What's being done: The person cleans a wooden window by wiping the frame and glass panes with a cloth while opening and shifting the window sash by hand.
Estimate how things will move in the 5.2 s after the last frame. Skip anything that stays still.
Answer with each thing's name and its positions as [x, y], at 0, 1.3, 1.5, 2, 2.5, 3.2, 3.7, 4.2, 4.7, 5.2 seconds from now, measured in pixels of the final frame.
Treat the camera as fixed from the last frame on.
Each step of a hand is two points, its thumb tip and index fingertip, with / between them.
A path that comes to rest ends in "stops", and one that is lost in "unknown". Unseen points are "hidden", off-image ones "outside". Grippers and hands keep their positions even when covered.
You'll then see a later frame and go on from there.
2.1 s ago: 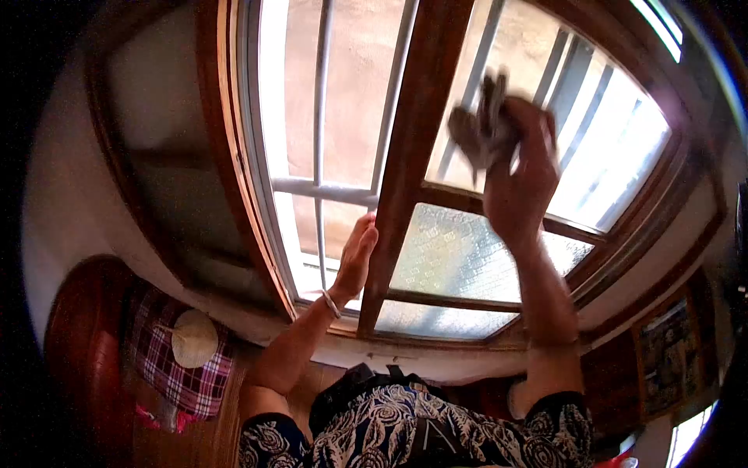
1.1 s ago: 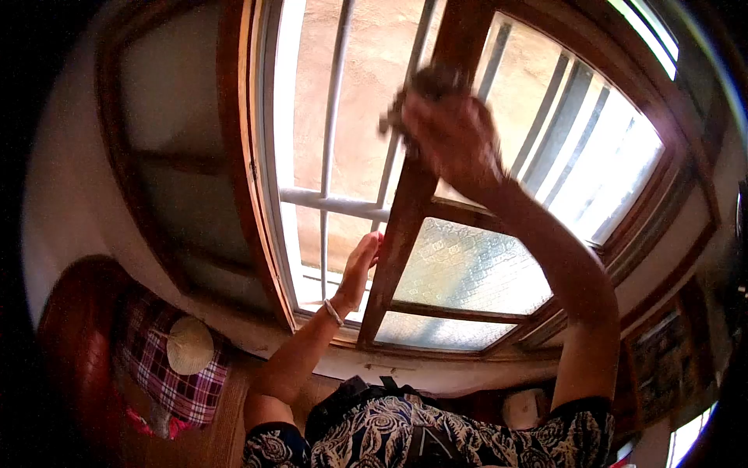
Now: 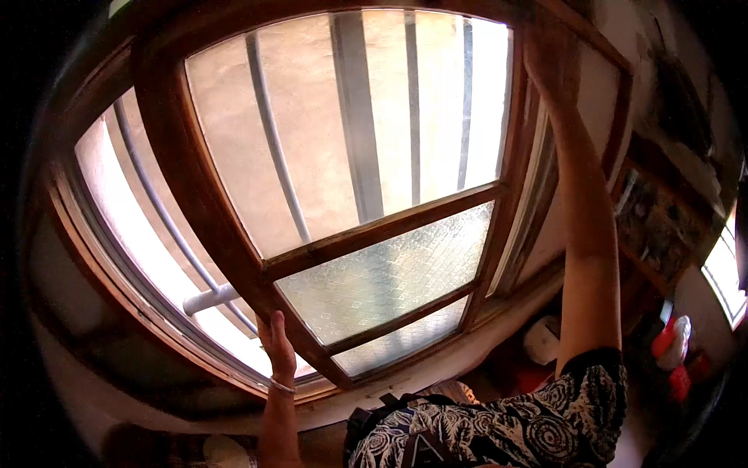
grey cleaning cloth: hidden hidden hidden [212, 249] [254, 306] hidden hidden hidden hidden hidden
left hand: [277, 312]/[269, 295] [245, 323]/[257, 298] [237, 325]/[261, 308] [210, 320]/[231, 298] [222, 293]/[222, 267] [292, 322]/[258, 298] [295, 317]/[270, 300] [301, 316]/[267, 300] stops
right hand: [529, 12]/outside [118, 132]/[110, 127] [152, 225]/[139, 221] [221, 291]/[202, 282] [258, 335]/[251, 323] [309, 380]/[295, 374] [317, 391]/[310, 384] [318, 392]/[311, 386] [322, 396]/[313, 388] [321, 397]/[317, 388]

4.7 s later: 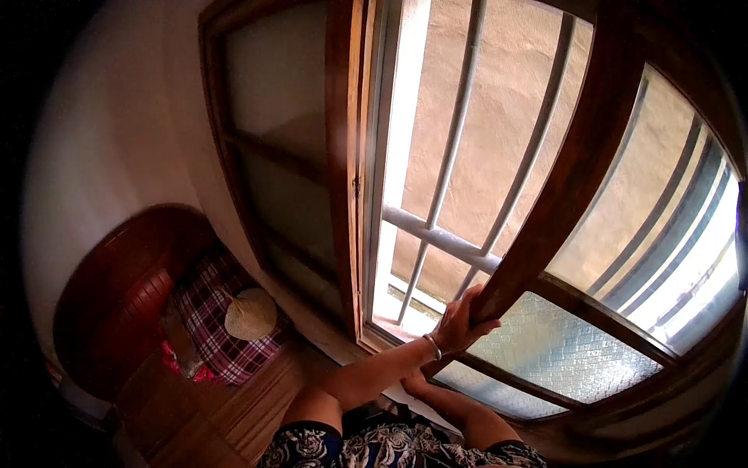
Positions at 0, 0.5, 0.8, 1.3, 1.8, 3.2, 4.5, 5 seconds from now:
grey cleaning cloth: hidden hidden hidden [424, 364] [442, 388] [513, 395] [522, 421] [468, 403]
wooden window sash with glass panes: [554, 351] [557, 342] [552, 342] [556, 340] [554, 354] [526, 356] [511, 347] [507, 348]
left hand: [498, 323]/[486, 288] [499, 326]/[486, 292] [495, 321]/[483, 289] [504, 304]/[490, 272] [503, 311]/[493, 282] [502, 317]/[491, 285] [496, 313]/[486, 283] [491, 311]/[487, 289]
right hand: [395, 372]/[395, 359] [395, 372]/[398, 363] [422, 378]/[424, 371] [419, 379]/[421, 376] [443, 390]/[447, 383] [528, 392]/[524, 388] [532, 415]/[530, 422] [477, 401]/[478, 405]

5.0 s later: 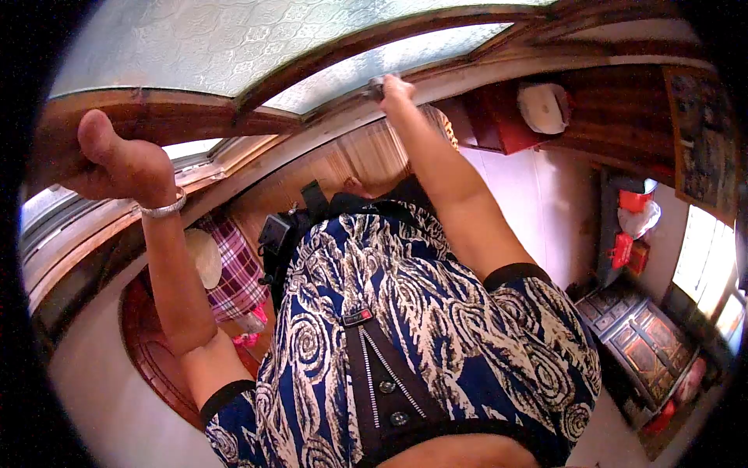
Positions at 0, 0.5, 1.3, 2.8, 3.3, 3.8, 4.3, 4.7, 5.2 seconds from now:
grey cleaning cloth: [376, 88] [309, 120] [451, 62] [412, 61] [400, 60] [483, 37] [370, 66] [301, 95] [313, 100]
wooden window sash with glass panes: [280, 26] [296, 16] [290, 19] [302, 30] [306, 35] [319, 36] [336, 38] [333, 33] outside
right hand: [383, 78]/[391, 81] [313, 107]/[317, 113] [456, 48]/[453, 47] [426, 45]/[425, 46] [396, 58]/[400, 53] [496, 27]/[510, 26] [370, 65]/[381, 58] [297, 92]/[309, 86] [311, 100]/[322, 96]

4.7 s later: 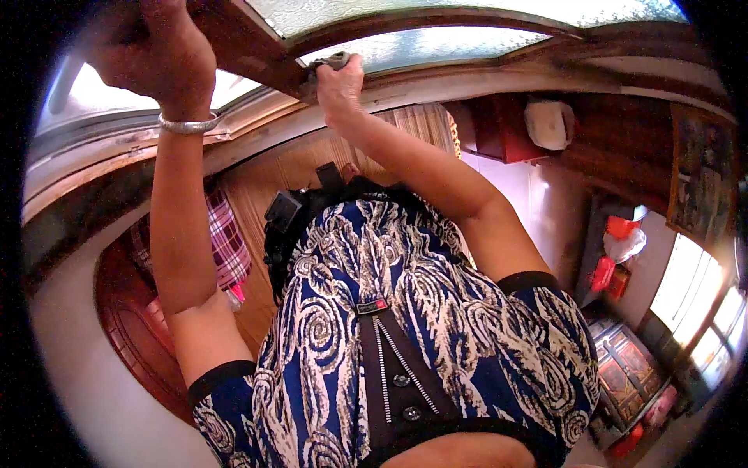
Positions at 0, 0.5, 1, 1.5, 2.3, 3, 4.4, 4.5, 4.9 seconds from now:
grey cleaning cloth: [324, 70] [331, 79] [331, 87] [359, 70] [484, 87] [481, 36] [487, 28] [494, 30] [504, 39]
wooden window sash with glass panes: [427, 5] outside outside outside outside hidden [65, 132] [62, 126] outside
right hand: [320, 67]/[333, 63] [329, 79]/[340, 76] [340, 80]/[344, 82] [371, 62]/[372, 66] [487, 85]/[491, 72] [467, 45]/[463, 34] [478, 43]/[480, 34] [489, 41]/[491, 31] [509, 51]/[511, 39]

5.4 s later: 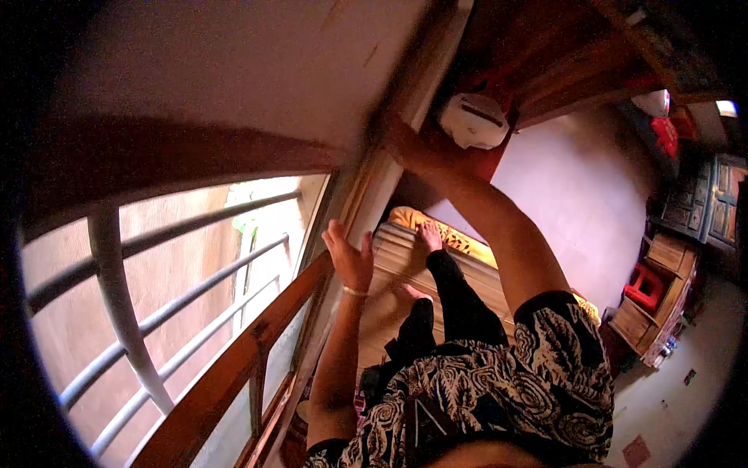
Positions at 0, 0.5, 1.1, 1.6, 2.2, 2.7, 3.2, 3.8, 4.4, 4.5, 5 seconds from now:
grey cleaning cloth: [380, 126] [406, 106] [430, 16] [421, 39] [360, 162] [436, 28] [430, 46] [390, 140] [379, 154] [377, 156] [367, 168]
left hand: [367, 234]/[344, 220] [348, 218]/[337, 210] [354, 224]/[339, 212] [354, 228]/[338, 213] [353, 218]/[337, 211] [351, 226]/[336, 212] [353, 222]/[336, 209] stops
right hand: [386, 134]/[383, 124] [402, 107]/[401, 96] [430, 21]/[435, 16] [410, 65]/[413, 57] [369, 165]/[364, 158] [437, 21]/[439, 17] [425, 46]/[426, 37] [377, 159]/[376, 144] [409, 57]/[407, 52] [405, 62]/[403, 57] [368, 158]/[365, 149]

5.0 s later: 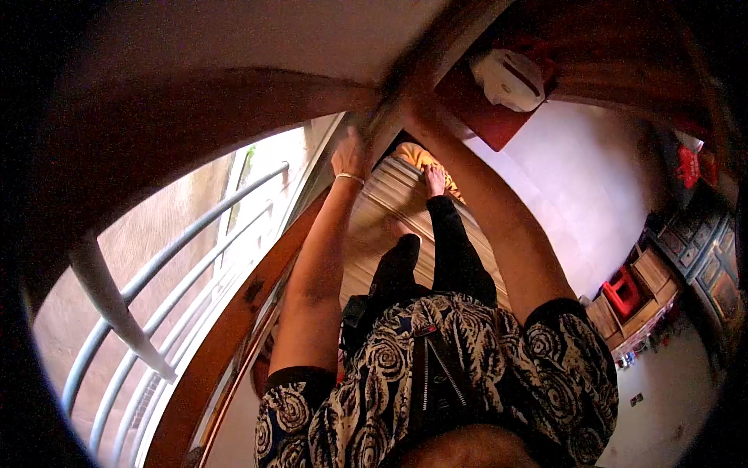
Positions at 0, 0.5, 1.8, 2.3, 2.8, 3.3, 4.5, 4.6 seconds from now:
grey cleaning cloth: [403, 96] [416, 83] [385, 102] [398, 106] [403, 123] [392, 175] [406, 74] [397, 86]
wooden window sash with glass panes: [236, 339] [236, 339] [236, 339] [236, 339] [236, 339] [236, 339] [205, 237] [208, 252]
left hand: [367, 145]/[351, 132] [406, 168]/[389, 144] [382, 230]/[373, 215] [379, 225]/[372, 212] [401, 177]/[394, 161] [398, 178]/[402, 178] [265, 263]/[249, 262] [267, 265]/[253, 262]
right hand: [407, 85]/[406, 72] [416, 83]/[420, 72] [389, 115]/[386, 108] [410, 100]/[401, 97] [419, 109]/[410, 115] [401, 186]/[397, 164] [394, 78]/[403, 66] [386, 90]/[395, 78]

